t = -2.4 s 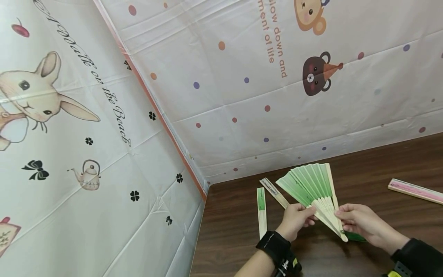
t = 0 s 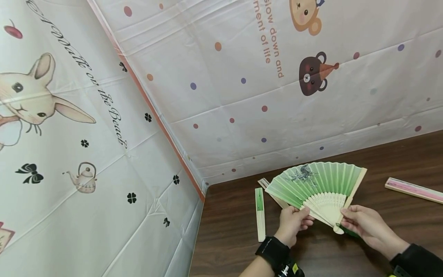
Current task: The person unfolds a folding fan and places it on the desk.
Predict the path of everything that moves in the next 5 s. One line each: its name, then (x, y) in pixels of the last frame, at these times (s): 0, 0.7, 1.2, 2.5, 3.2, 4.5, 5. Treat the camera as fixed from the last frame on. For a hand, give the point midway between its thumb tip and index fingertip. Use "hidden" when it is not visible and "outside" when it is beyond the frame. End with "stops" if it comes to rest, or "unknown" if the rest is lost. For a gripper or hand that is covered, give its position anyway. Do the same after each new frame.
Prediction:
large green folding fan with tassel: (321, 191) (324, 189) (325, 186) (330, 184) (323, 179) (324, 172) (324, 174)
left hand: (311, 212) (310, 210) (311, 209) (313, 207) (306, 203) (308, 191) (308, 192)
right hand: (345, 214) (348, 213) (349, 209) (353, 204) (344, 198) unknown

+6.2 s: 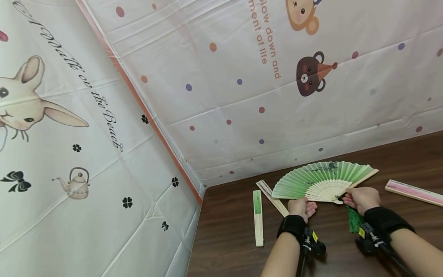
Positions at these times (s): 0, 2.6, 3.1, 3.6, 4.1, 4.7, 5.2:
pink and pale blue folding fan: (423, 195) hidden hidden hidden (355, 207) (337, 200) (332, 197)
left hand: (311, 200) (394, 230) (382, 228) (374, 224) (354, 212) (342, 210) (337, 210)

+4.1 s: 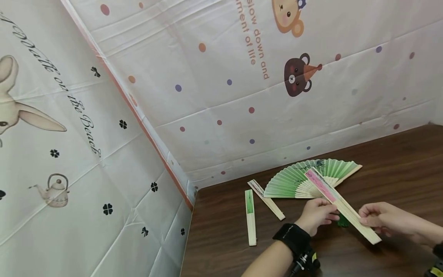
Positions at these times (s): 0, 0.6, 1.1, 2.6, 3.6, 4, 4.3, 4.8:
pink and pale blue folding fan: (342, 205) (328, 202) (323, 198) (324, 191) (326, 190) (328, 188) (330, 187) (332, 186)
left hand: (341, 208) (330, 206) (326, 206) (322, 206) stops
right hand: (366, 224) (346, 221) (342, 221) (348, 219) (352, 217) (353, 216) (354, 214) (355, 213)

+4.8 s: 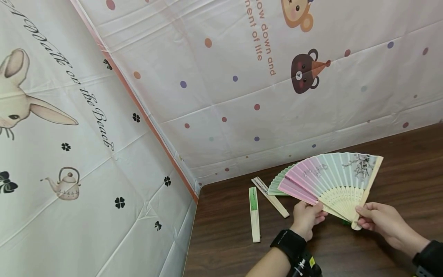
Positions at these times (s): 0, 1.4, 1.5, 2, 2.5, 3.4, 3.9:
pink and pale blue folding fan: (338, 186) (341, 186) (342, 186) (344, 185) (345, 185) (347, 182) (348, 182)

